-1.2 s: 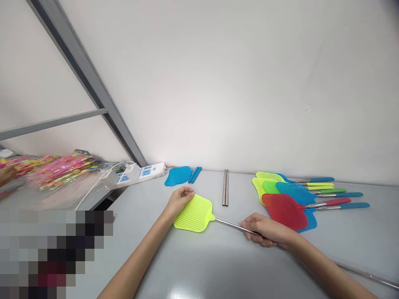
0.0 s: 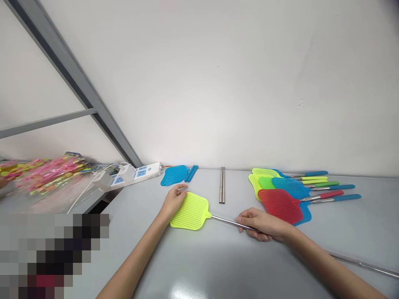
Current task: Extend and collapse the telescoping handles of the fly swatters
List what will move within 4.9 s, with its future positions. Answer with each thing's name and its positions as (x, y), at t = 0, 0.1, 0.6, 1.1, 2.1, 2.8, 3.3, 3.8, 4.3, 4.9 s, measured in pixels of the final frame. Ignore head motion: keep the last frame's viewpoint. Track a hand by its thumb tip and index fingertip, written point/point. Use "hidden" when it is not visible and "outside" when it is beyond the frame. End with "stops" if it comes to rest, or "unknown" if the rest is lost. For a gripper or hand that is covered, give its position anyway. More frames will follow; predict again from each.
left hand: (188, 191)/(189, 188) (187, 191)/(189, 188) (183, 201)/(188, 187) (184, 197)/(188, 192) (179, 209)/(188, 201) (170, 220)/(178, 213) (172, 222)/(177, 215) (175, 216)/(177, 215) (173, 226)/(174, 221) (190, 224)/(183, 210)

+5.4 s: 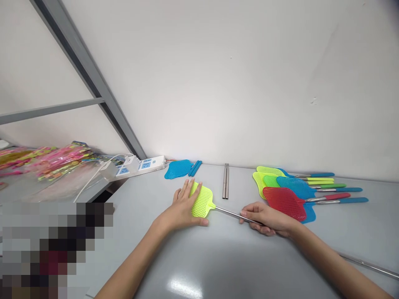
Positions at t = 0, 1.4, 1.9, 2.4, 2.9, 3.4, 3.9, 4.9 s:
neon yellow-green fly swatter with telescoping metal handle: (202, 201) (202, 205) (202, 203) (199, 215) (195, 221) (195, 230) (199, 235) (203, 237)
left hand: (209, 224)/(202, 184) (212, 221)/(209, 192) (209, 204)/(207, 192) (210, 200)/(203, 199) (207, 197)/(197, 208) (211, 201)/(202, 215) (215, 206)/(207, 220) (219, 207)/(210, 220)
right hand: (242, 212)/(242, 224) (242, 218)/(245, 230) (243, 218)/(245, 230) (241, 220)/(244, 232) (241, 223)/(245, 234) (240, 231)/(250, 241) (233, 233)/(238, 244) (250, 234)/(253, 244)

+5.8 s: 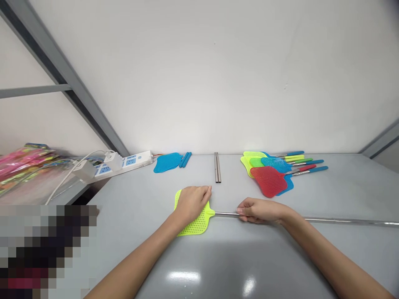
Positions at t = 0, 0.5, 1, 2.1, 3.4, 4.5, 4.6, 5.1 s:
right hand: (237, 211)/(248, 222) (243, 223)/(247, 222) (236, 212)/(244, 223) (244, 219)/(256, 216) (248, 207)/(258, 214) (255, 210)/(263, 215) (256, 210)/(264, 215) (252, 211)/(260, 224)

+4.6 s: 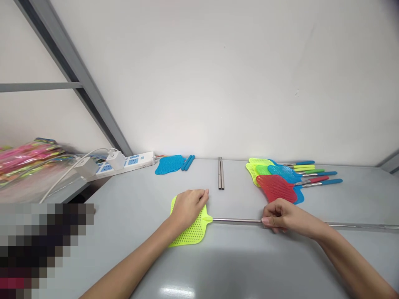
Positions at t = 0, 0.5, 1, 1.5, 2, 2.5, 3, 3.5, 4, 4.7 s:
neon yellow-green fly swatter with telescoping metal handle: (195, 228) (198, 228) (194, 220) (180, 204) (180, 202) (181, 200) (181, 201) (178, 200) (169, 196) (173, 197)
left hand: (208, 191)/(197, 205) (211, 193)/(200, 208) (207, 188)/(197, 203) (220, 210)/(212, 214) (219, 211)/(210, 221) (220, 213)/(210, 222) (222, 216)/(213, 223) (224, 215)/(209, 221) (213, 203)/(198, 211) (214, 205)/(201, 214)
right hand: (263, 222)/(272, 229) (258, 223)/(267, 238) (266, 224)/(268, 227) (269, 216)/(278, 223) (269, 211)/(280, 222) (268, 212)/(280, 226) (270, 213)/(278, 232) (269, 218)/(267, 223) (288, 212)/(299, 217) (281, 209)/(293, 223)

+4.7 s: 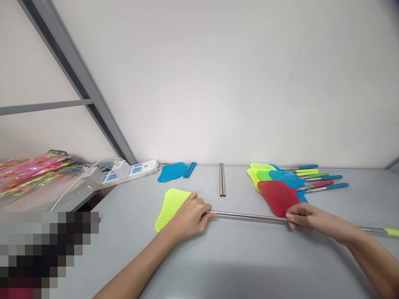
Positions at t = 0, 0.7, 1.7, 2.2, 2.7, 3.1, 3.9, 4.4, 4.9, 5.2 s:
neon yellow-green fly swatter with telescoping metal handle: (175, 205) (177, 211) (173, 224) (169, 225) (169, 220) (168, 218) (169, 212) (170, 210) (172, 209) (173, 207)
left hand: (215, 213)/(203, 222) (221, 220)/(209, 229) (230, 227)/(224, 235) (225, 230)/(226, 236) (221, 228)/(225, 232) (222, 227)/(226, 232) (234, 225)/(220, 229) (232, 222)/(220, 228) (230, 221)/(229, 218) (223, 216)/(223, 209)
right hand: (284, 216)/(298, 231) (284, 220)/(294, 238) (289, 230)/(293, 236) (284, 229)/(297, 241) (278, 228)/(292, 245) (277, 226)/(287, 246) (271, 224)/(276, 237) (272, 233)/(274, 236) (273, 231)/(274, 234) (273, 229)/(271, 233)

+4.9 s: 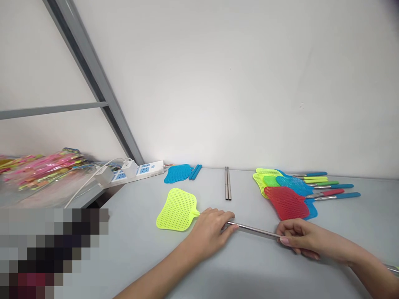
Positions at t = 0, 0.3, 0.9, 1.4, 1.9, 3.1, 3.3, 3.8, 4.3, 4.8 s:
neon yellow-green fly swatter with telescoping metal handle: (178, 210) (180, 209) (179, 214) (179, 223) (180, 223) (182, 221) (182, 222) (181, 223) (178, 222) (183, 223)
left hand: (236, 226)/(235, 223) (230, 220)/(229, 212) (230, 224)/(215, 234) (233, 231)/(220, 239) (234, 232)/(222, 241) (238, 237)/(229, 240) (239, 237)/(229, 242) (240, 238)/(229, 243) (235, 228)/(225, 234) (241, 236)/(232, 241)
right hand: (280, 238)/(281, 242) (280, 236)/(277, 240) (288, 240)/(292, 247) (282, 237)/(293, 251) (281, 237)/(292, 255) (271, 241)/(275, 254) (266, 239)/(273, 254) (261, 235)/(272, 255) (250, 225)/(257, 244) (242, 235)/(245, 251)

